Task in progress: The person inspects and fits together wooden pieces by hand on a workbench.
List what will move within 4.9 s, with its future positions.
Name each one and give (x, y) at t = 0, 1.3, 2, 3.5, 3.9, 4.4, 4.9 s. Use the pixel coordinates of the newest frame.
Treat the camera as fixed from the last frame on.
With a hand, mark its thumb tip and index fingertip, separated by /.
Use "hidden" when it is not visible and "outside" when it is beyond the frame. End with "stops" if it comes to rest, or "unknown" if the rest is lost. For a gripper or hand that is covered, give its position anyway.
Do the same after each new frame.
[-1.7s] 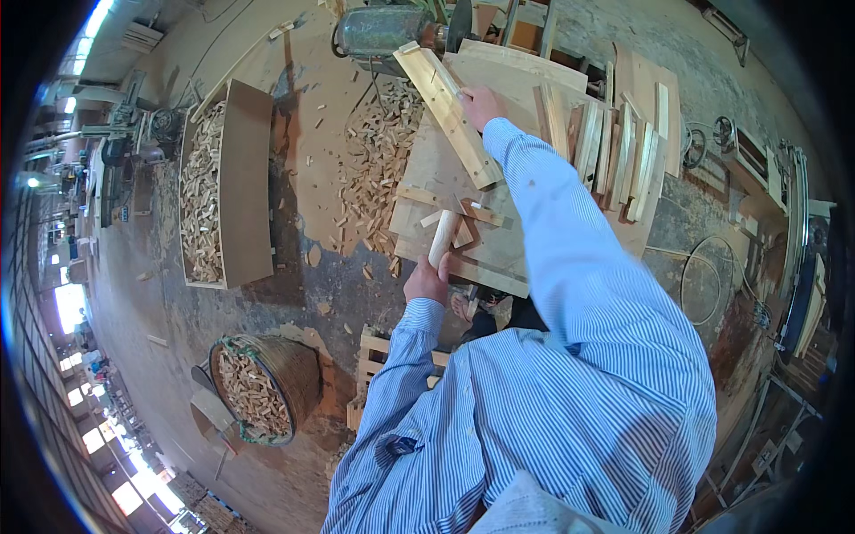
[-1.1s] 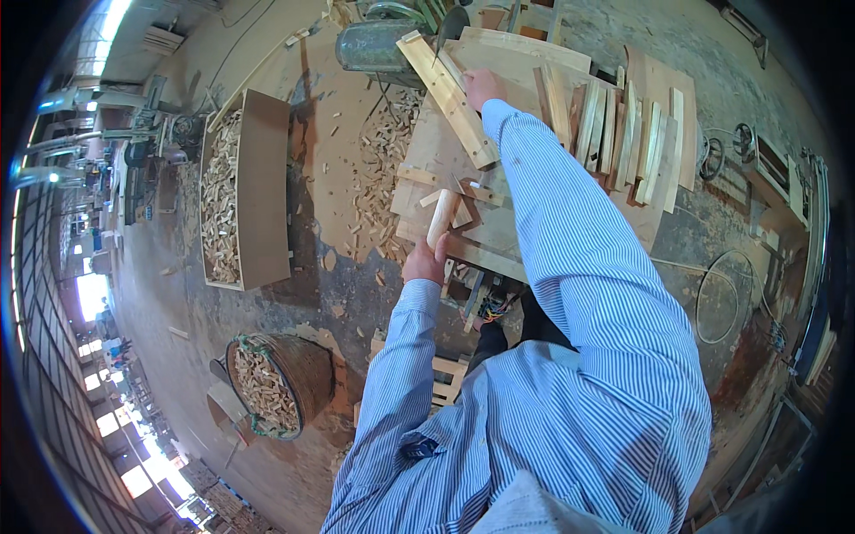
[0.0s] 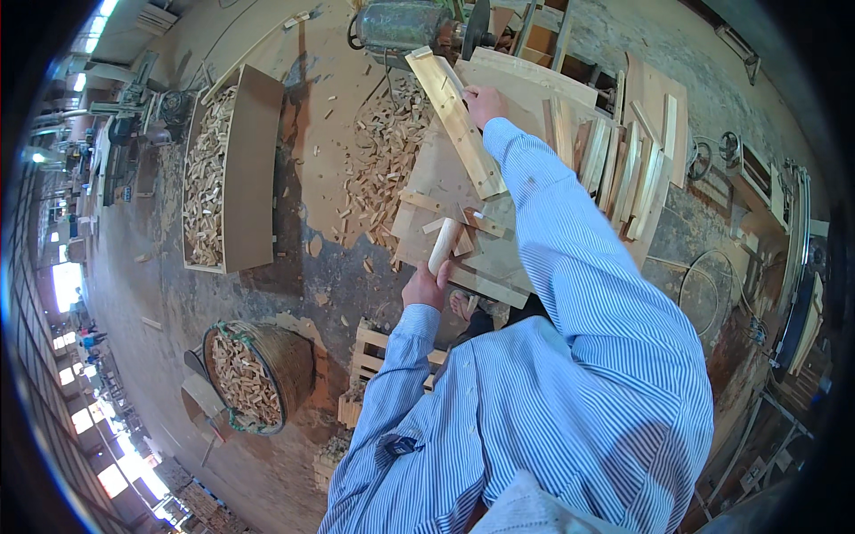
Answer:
round wooden handle of the sliding saw table: (444, 247) (452, 210) (436, 265) (430, 266) (435, 252) (439, 247) (445, 224)
short wooden strip: (453, 79) (479, 66) (388, 286) hidden hidden hidden hidden
short wooden strip: (557, 128) (557, 128) (557, 128) (553, 121) (502, 116) (460, 98) (463, 78)
left hand: (447, 264)/(427, 273) (459, 228)/(436, 236) (378, 285)/(383, 278) (405, 282)/(400, 277) (432, 277)/(421, 282) (441, 269)/(422, 278) (449, 243)/(430, 253)
right hand: (463, 92)/(464, 91) (479, 67)/(486, 71) (403, 292)/(399, 280) (556, 169)/(562, 164) (514, 159)/(522, 156) (475, 122)/(477, 126) (477, 100)/(481, 101)

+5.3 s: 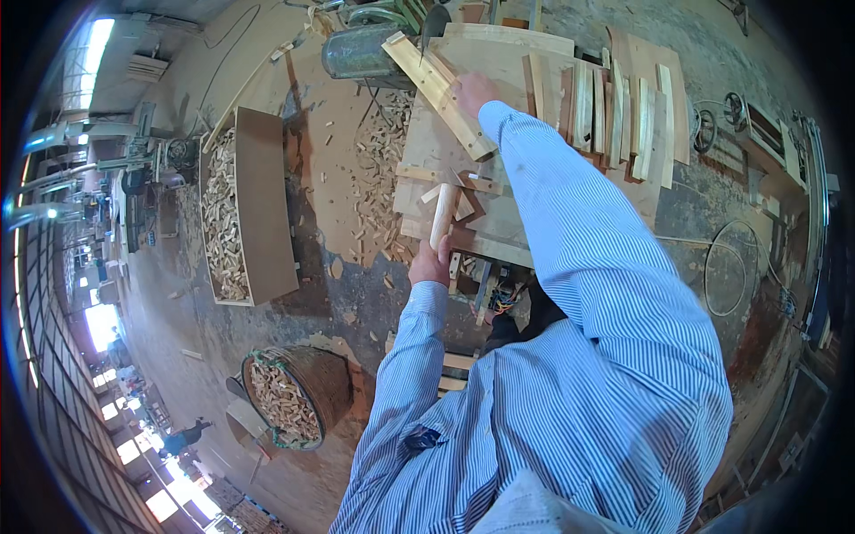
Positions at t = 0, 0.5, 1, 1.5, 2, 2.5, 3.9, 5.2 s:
round wooden handle of the sliding saw table: (444, 216) (440, 243) (440, 264) (443, 229) (441, 230) (438, 268) (453, 226) (434, 280)
short wooden strip: (442, 71) (454, 94) (435, 95) (438, 75) (447, 72) (431, 97) (472, 102) hidden
left hand: (447, 238)/(432, 250) (442, 266)/(429, 275) (440, 286)/(427, 294) (447, 248)/(432, 259) (444, 249)/(430, 259) (439, 289)/(426, 298) (451, 252)/(437, 257) (238, 339)/(242, 324)
right hand: (454, 89)/(461, 92) (466, 123)/(471, 119) (439, 115)/(441, 114) (447, 79)/(445, 82) (455, 83)/(464, 74) (433, 114)/(437, 116) (448, 113)/(456, 111) (493, 272)/(500, 256)

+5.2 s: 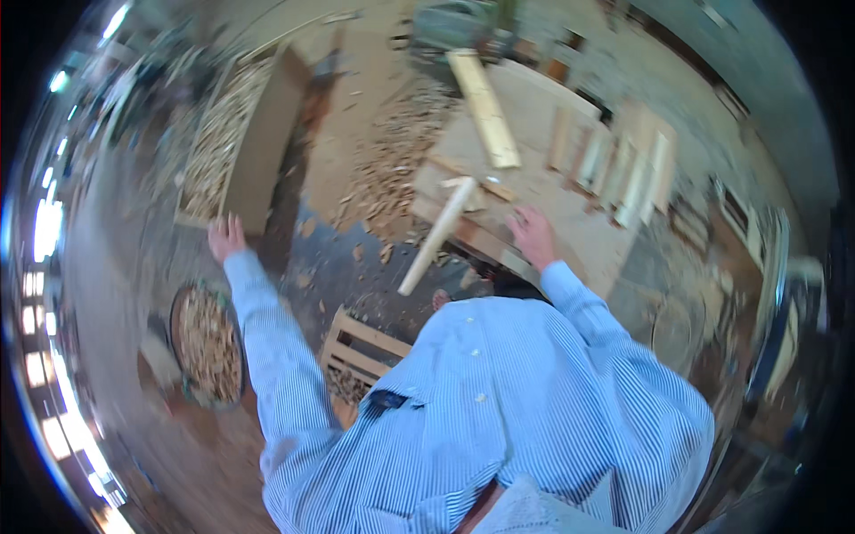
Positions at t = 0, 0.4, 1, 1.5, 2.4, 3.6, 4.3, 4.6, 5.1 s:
round wooden handle of the sliding saw table: (437, 235) (437, 235) (444, 221) (453, 202) (454, 198) (460, 182) (449, 211) (444, 227) (442, 229)
short wooden strip: (560, 138) (558, 130) (486, 96) (492, 82) (501, 92) (497, 68) (505, 88) (494, 91) (493, 102)
left hand: (210, 226)/(219, 215) (408, 235)/(408, 236) (447, 233)/(426, 243) (459, 211)/(438, 221) (458, 210)/(437, 220) (469, 190)/(448, 200) (454, 221)/(435, 232) (448, 236)/(427, 248) (445, 242)/(425, 253)
right hand: (511, 220)/(517, 211) (553, 153)/(562, 154) (494, 113)/(498, 115) (501, 95)/(505, 97) (512, 106)/(513, 106) (510, 70)/(506, 71) (509, 97)/(517, 96) (494, 96)/(507, 100) (497, 112)/(506, 111)

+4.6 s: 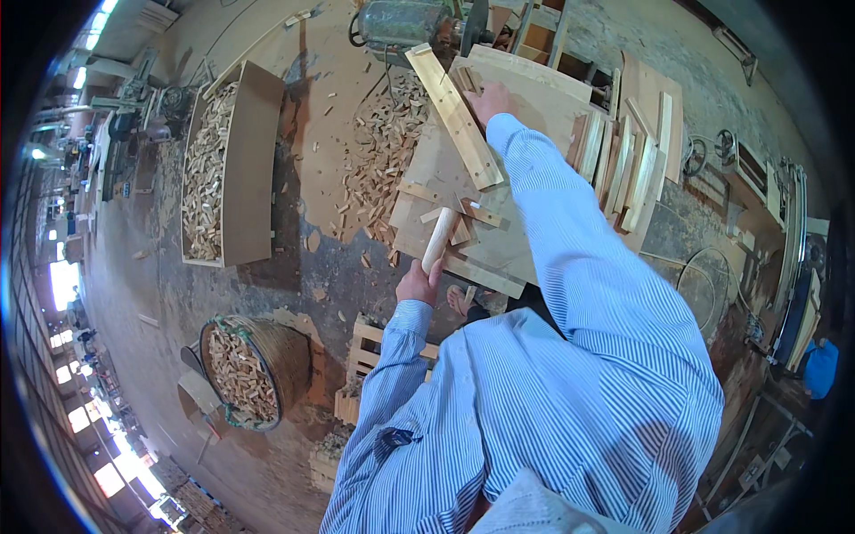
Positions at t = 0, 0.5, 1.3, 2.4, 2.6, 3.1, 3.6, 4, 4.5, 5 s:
round wooden handle of the sliding saw table: (438, 242) (437, 244) (441, 237) (432, 265) (441, 253) (441, 251) (429, 262) (424, 240) (428, 242) (435, 238)
short wooden strip: (468, 80) (470, 94) (500, 107) (355, 321) (389, 377) hidden hidden hidden hidden hidden
short pale wooden strip: (588, 144) (588, 144) (588, 144) (588, 144) (588, 144) (588, 144) (584, 144) (581, 143) (487, 114) (458, 90)
left hand: (440, 261)/(422, 273) (438, 267)/(420, 279) (441, 264)/(423, 266) (351, 318)/(363, 311) (384, 368)/(393, 359) (216, 309)/(235, 290) (381, 281)/(386, 286) (419, 269)/(412, 272) (430, 268)/(414, 277) (439, 258)/(420, 270)
right hand: (466, 92)/(483, 92) (474, 109)/(484, 105) (498, 107)/(514, 105) (373, 292)/(360, 271) (390, 275)/(384, 256) (391, 270)/(389, 251) (526, 238)/(535, 221) (574, 182)/(586, 176) (501, 149)/(509, 145) (467, 119)/(474, 115)

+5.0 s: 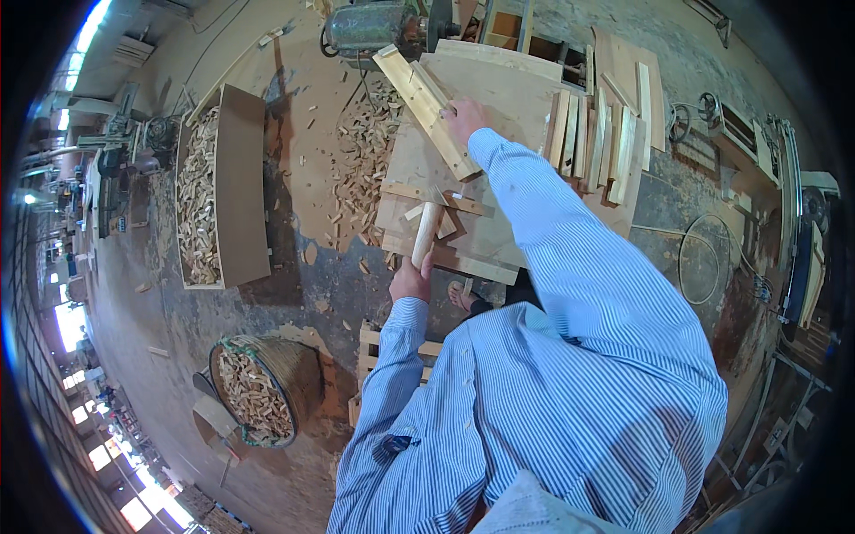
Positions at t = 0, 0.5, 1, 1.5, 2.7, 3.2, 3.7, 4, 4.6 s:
round wooden handle of the sliding saw table: (425, 235) (432, 197) (430, 193) (427, 228) (433, 195) (428, 231) (430, 223) (434, 201) (440, 191)
short pale wooden strip: (432, 87) (439, 57) (454, 59) (428, 74) (446, 49) (426, 72) (422, 55) (424, 42) (466, 77)
left hand: (430, 254)/(413, 268) (439, 213)/(420, 228) (438, 209)/(419, 224) (433, 247)/(414, 260) (439, 215)/(421, 230) (434, 251)/(416, 265) (436, 242)/(419, 257) (440, 220)/(423, 236) (448, 210)/(430, 223)
right hand: (441, 113)/(448, 108) (451, 75)/(456, 78) (466, 70)/(470, 63) (445, 90)/(444, 92) (459, 55)/(465, 52) (437, 82)/(438, 84) (433, 63)/(434, 65) (436, 48)/(437, 50) (465, 83)/(473, 82)

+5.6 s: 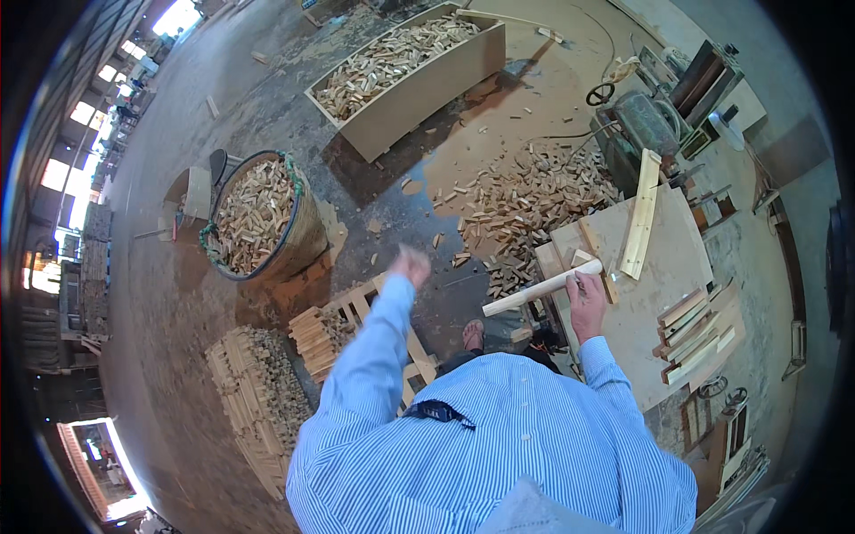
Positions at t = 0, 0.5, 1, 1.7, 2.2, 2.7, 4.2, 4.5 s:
round wooden handle of the sliding saw table: (541, 288) (541, 288) (560, 282) (566, 278) (596, 264) (594, 264) (601, 261) (581, 271)
short tan wooden strip: (683, 307) (683, 307) (671, 280) (647, 205) (664, 195) (662, 197) (668, 201) (653, 205)
left hand: (397, 245)/(404, 254) (455, 210)/(458, 216) (530, 289)/(518, 281) (546, 292)/(522, 287) (574, 278)/(549, 272) (571, 277)/(547, 271) (579, 274)/(554, 267) (560, 284)/(535, 277)
right hand: (569, 283)/(575, 275) (646, 318)/(659, 318) (656, 292)/(664, 291) (644, 224)/(646, 226) (661, 213)/(663, 216) (660, 214)/(661, 220) (669, 216)/(671, 218) (656, 226)/(657, 224)

